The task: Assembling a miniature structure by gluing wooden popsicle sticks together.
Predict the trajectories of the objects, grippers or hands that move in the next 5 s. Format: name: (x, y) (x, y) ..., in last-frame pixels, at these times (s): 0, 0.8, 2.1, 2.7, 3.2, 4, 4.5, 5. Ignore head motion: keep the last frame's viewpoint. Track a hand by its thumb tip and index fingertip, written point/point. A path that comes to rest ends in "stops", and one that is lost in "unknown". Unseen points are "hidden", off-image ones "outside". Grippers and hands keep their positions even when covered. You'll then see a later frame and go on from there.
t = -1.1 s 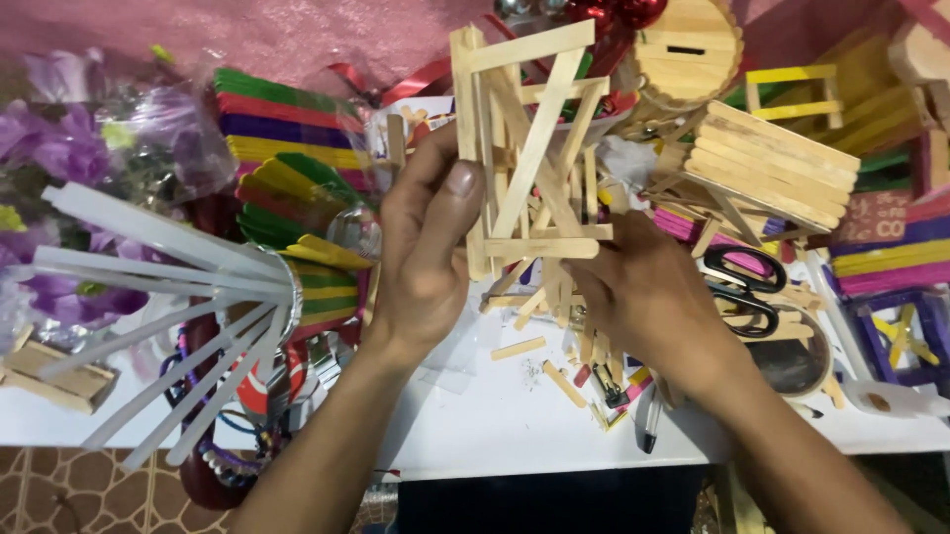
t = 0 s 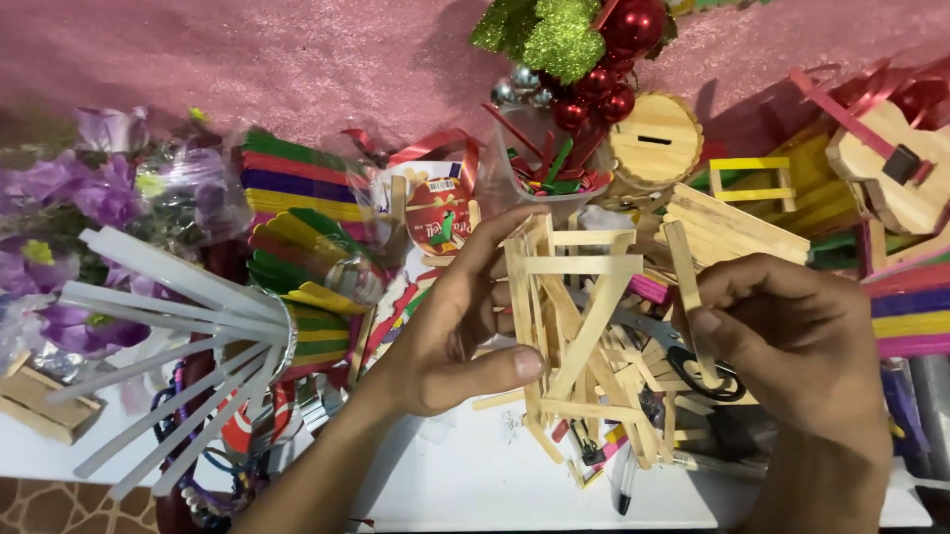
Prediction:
wooden popsicle stick frame structure: (568, 319) (602, 340) (607, 349) (610, 340) (595, 322) (615, 340) (589, 342) (578, 331)
single plain popsicle stick: (690, 297) hidden hidden hidden hidden (680, 312) (777, 315) (689, 333)
left hand: (535, 359)/(550, 217) (574, 397)/(566, 236) (580, 411)/(576, 244) (578, 381)/(568, 243) (568, 362)/(547, 225) (593, 412)/(562, 238) (572, 388)/(560, 254) (574, 394)/(540, 241)
right hand: (694, 318)/(692, 300) (652, 340)/(654, 351) (626, 347)/(649, 366) (629, 339)/(634, 274) (719, 350)/(705, 311) (669, 368)/(670, 378) (795, 382)/(790, 374) (729, 396)/(719, 388)

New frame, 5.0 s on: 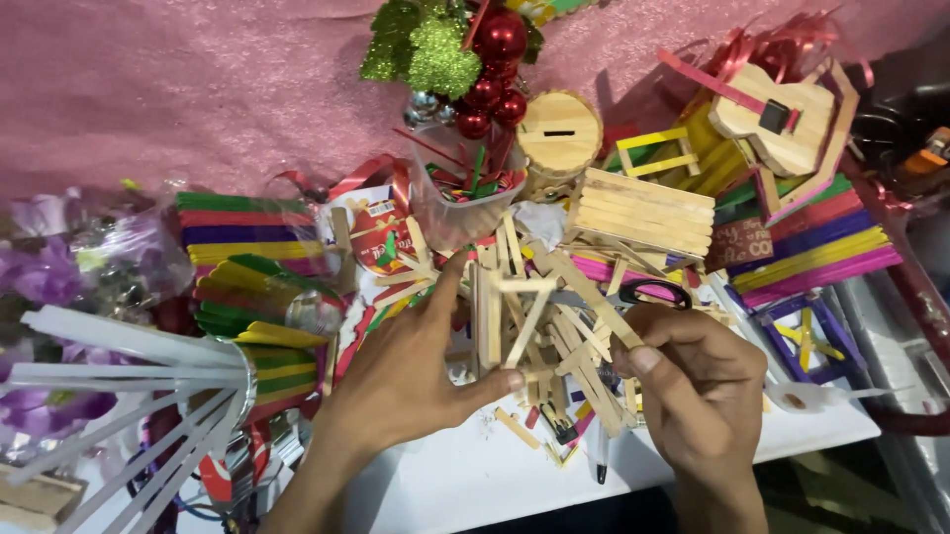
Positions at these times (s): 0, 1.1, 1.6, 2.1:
wooden popsicle stick frame structure: (509, 319) (489, 312) stops
single plain popsicle stick: (598, 301) hidden (468, 310) (449, 299)
black-handled scissors: (635, 298) (635, 298) (613, 307) (709, 368)
left hand: (514, 378)/(463, 244) (494, 330)/(482, 331) (470, 310)/(463, 318) (444, 299)/(451, 301)
right hand: (639, 350)/(633, 345) (646, 354)/(648, 318) (659, 339)/(644, 287) (708, 386)/(711, 338)

